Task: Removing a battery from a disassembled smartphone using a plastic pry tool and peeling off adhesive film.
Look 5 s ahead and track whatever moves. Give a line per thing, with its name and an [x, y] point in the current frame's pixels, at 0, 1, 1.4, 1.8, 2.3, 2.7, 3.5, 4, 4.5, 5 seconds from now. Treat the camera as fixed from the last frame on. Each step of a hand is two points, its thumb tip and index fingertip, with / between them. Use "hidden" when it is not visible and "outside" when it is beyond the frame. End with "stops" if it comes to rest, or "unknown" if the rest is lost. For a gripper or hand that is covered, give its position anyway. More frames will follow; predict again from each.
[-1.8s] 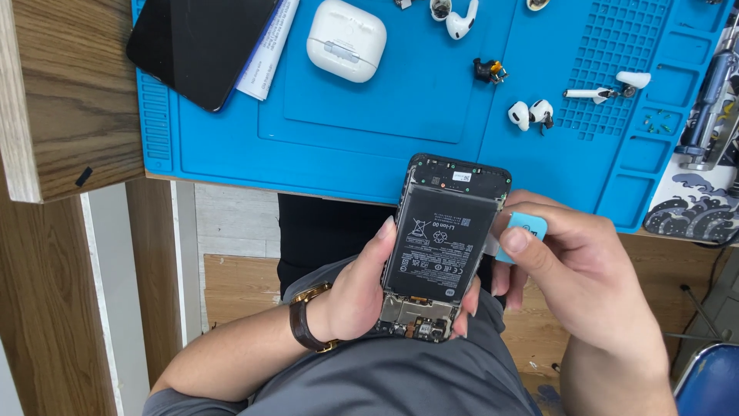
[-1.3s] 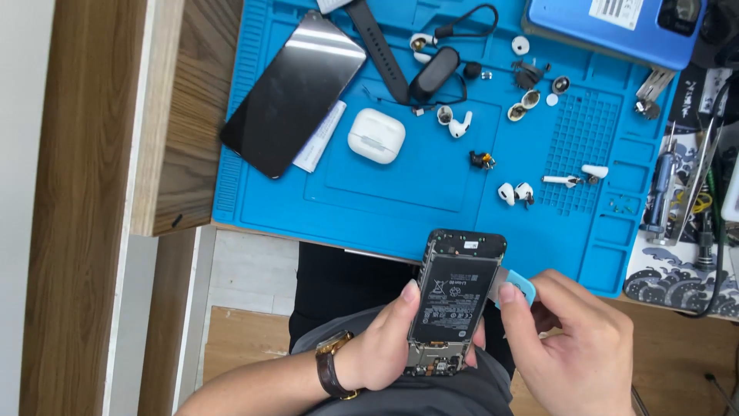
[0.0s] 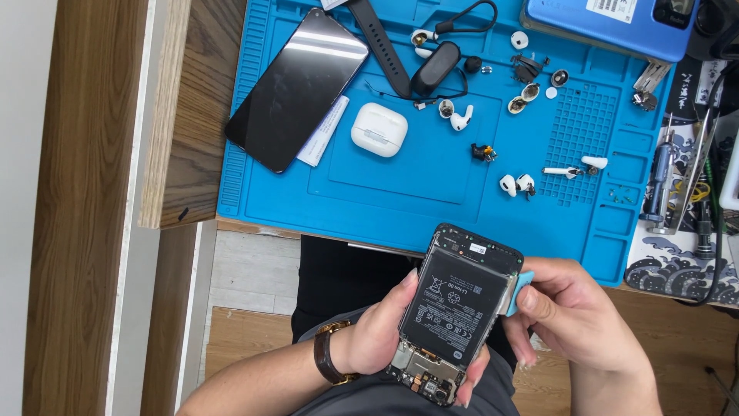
opened smartphone with exposed battery: [454, 312] [459, 315] [460, 317] [458, 320] [450, 309] [454, 294] [437, 280] [440, 292] stops
light blue pry tool with metal blade: [516, 290] [517, 297] [518, 300] [517, 301] [510, 284] [520, 272] [494, 279] [492, 297] [487, 302] [487, 302]
left hand: [416, 269]/[492, 332] [421, 272]/[481, 366] [421, 274]/[495, 344] [423, 272]/[499, 344] [413, 267]/[484, 342] [413, 266]/[493, 304] [393, 263]/[472, 280] [395, 257]/[477, 338] [399, 257]/[486, 324] [400, 257]/[487, 315]
right hand: [522, 296]/[491, 300] [522, 303]/[498, 312] [524, 306]/[497, 315] [521, 306]/[494, 317] [514, 287]/[486, 300] [517, 272]/[511, 306] [484, 282]/[481, 288] [496, 301]/[480, 275] [489, 304]/[473, 284] [486, 303]/[467, 290]

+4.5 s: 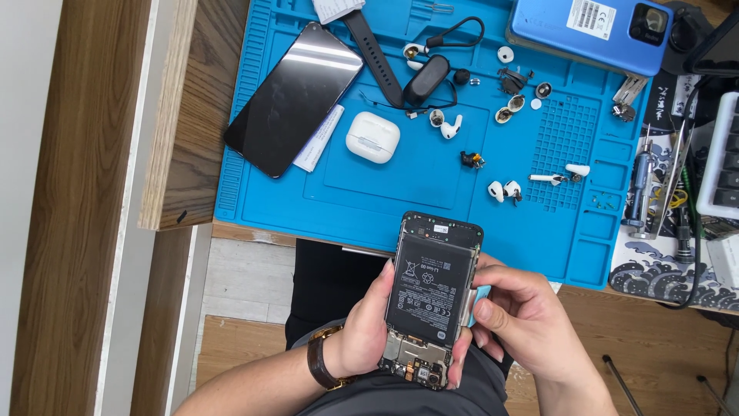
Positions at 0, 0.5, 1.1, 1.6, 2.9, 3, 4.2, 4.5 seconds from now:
opened smartphone with exposed battery: [430, 299] [430, 298] [429, 292] [432, 277] [442, 288] [444, 287] [431, 269] [438, 274]
light blue pry tool with metal blade: [476, 304] [476, 303] [477, 298] [481, 284] [497, 279] [496, 279] [478, 291] [478, 295]
left hand: [392, 260]/[475, 324] [393, 260]/[476, 316] [391, 255]/[473, 302] [391, 255]/[467, 294] [403, 263]/[475, 310] [403, 266]/[470, 322] [388, 240]/[454, 265] [404, 240]/[472, 301]
right hand: [478, 305]/[463, 286] [475, 305]/[457, 293] [476, 302]/[462, 287] [475, 285]/[489, 317] [493, 277]/[520, 314] [493, 279]/[521, 315] [484, 294]/[467, 269] [485, 295]/[476, 275]

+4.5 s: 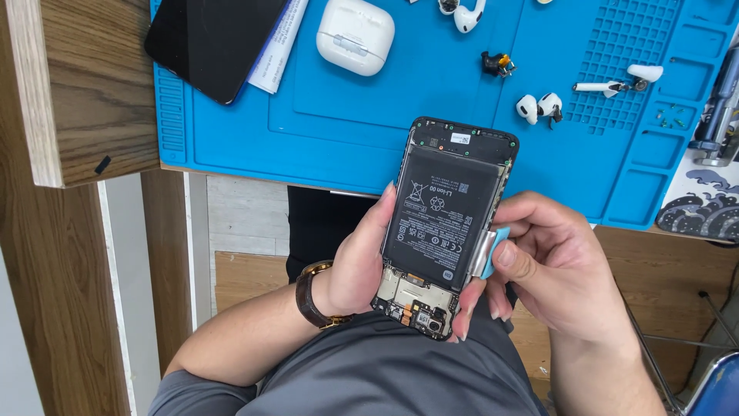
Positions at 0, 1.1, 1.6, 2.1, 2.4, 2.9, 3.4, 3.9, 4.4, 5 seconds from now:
opened smartphone with exposed battery: [442, 226] [432, 231] [431, 232] [431, 232] [431, 230] [431, 231] [431, 230] [434, 220] [450, 240] [448, 237]
light blue pry tool with metal blade: [492, 251] [477, 245] [477, 243] [478, 244] [476, 242] [476, 243] [478, 244] [498, 241] [516, 223] [518, 214]
left hand: [400, 185]/[484, 259] [391, 183]/[478, 253] [392, 182]/[476, 257] [390, 183]/[479, 253] [390, 183]/[480, 250] [391, 183]/[479, 251] [391, 182]/[479, 251] [382, 199]/[479, 231] [398, 219]/[484, 270] [396, 222]/[482, 274]
right hand: [502, 252]/[490, 225] [482, 244]/[474, 225] [479, 243]/[474, 226] [478, 242]/[473, 225] [477, 241]/[474, 227] [477, 242]/[473, 229] [478, 243]/[474, 231] [497, 237]/[514, 243] [515, 219]/[509, 249] [516, 209]/[511, 230]

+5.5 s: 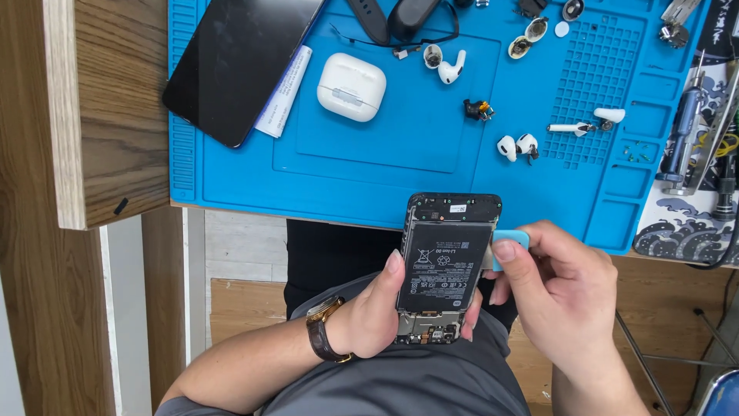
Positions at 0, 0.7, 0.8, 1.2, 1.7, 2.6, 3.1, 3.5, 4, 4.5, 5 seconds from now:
opened smartphone with exposed battery: [446, 267] [441, 331] [438, 341] [432, 372] [412, 374] [429, 319] [439, 278] [439, 285] [443, 288] [445, 286] [479, 245]
light blue pry tool with metal blade: [506, 246] [492, 332] [486, 338] [490, 360] [487, 377] [478, 298] [497, 274] [497, 275] [506, 283] [503, 278] [532, 286]
left hand: [395, 253]/[485, 284] [381, 318]/[437, 357] [377, 322]/[446, 346] [381, 333]/[442, 376] [382, 367]/[445, 392] [381, 299]/[421, 300] [399, 258]/[454, 329] [404, 257]/[460, 330] [405, 260]/[461, 330] [402, 257]/[464, 320] [313, 244]/[399, 245]
right hand: [501, 243]/[498, 258] [490, 337]/[439, 326] [487, 336]/[440, 322] [488, 362]/[442, 358] [486, 370]/[440, 385] [482, 288]/[490, 336] [503, 267]/[483, 255] [501, 267]/[475, 275] [513, 277]/[487, 262] [515, 275]/[497, 251] [541, 287]/[517, 259]

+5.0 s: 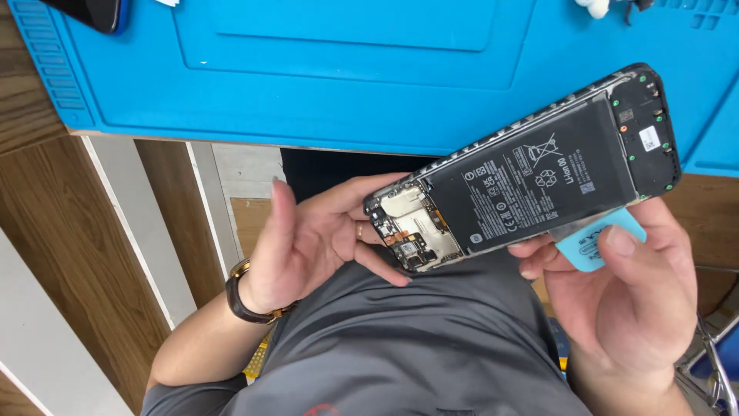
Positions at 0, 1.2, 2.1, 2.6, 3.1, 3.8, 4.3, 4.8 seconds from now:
opened smartphone with exposed battery: [522, 179] [475, 143] [474, 130] [460, 126] [454, 126] [469, 114] [497, 113] [489, 112]
light blue pry tool with metal blade: [596, 237] [527, 205] [517, 205] [496, 215] [525, 212] [553, 207] [537, 209] [522, 214]
left hand: [276, 187]/[406, 177] [294, 129]/[304, 121] [399, 189]/[332, 70] [415, 180]/[371, 79] [404, 199]/[372, 69] [413, 212]/[357, 53] [412, 212]/[337, 51] [420, 208]/[350, 85]
right hand: [611, 241]/[577, 195] [557, 212]/[513, 168] [535, 223]/[489, 198] [533, 270]/[583, 261] [557, 209]/[529, 211] [567, 211]/[567, 201] [558, 221]/[554, 214] [545, 192]/[530, 210]

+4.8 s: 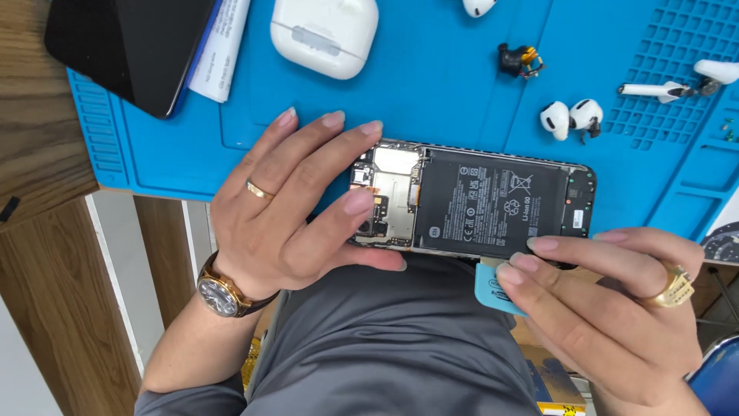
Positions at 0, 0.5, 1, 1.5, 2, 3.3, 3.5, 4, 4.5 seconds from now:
opened smartphone with exposed battery: [471, 203] [454, 194] [462, 193] [459, 196] [455, 193] [457, 205] [463, 206] [466, 220] [460, 212]
light blue pry tool with metal blade: [497, 284] [490, 272] [446, 263] [446, 258] [443, 254] [484, 292] [483, 293] [475, 296] [548, 326]
left hand: [412, 276]/[367, 193] [413, 231]/[386, 193] [420, 242]/[388, 185] [409, 198]/[404, 190] [389, 196]/[386, 184] [424, 293]/[347, 173] [428, 296]/[343, 174] [394, 278]/[329, 177] [357, 246]/[329, 143]
right hand: [515, 267]/[503, 282] [481, 280]/[494, 269] [463, 260]/[453, 262] [458, 253]/[452, 262] [460, 254]/[453, 262] [504, 290]/[502, 295] [502, 292]/[498, 297] [491, 291]/[485, 275] [568, 332]/[554, 302]

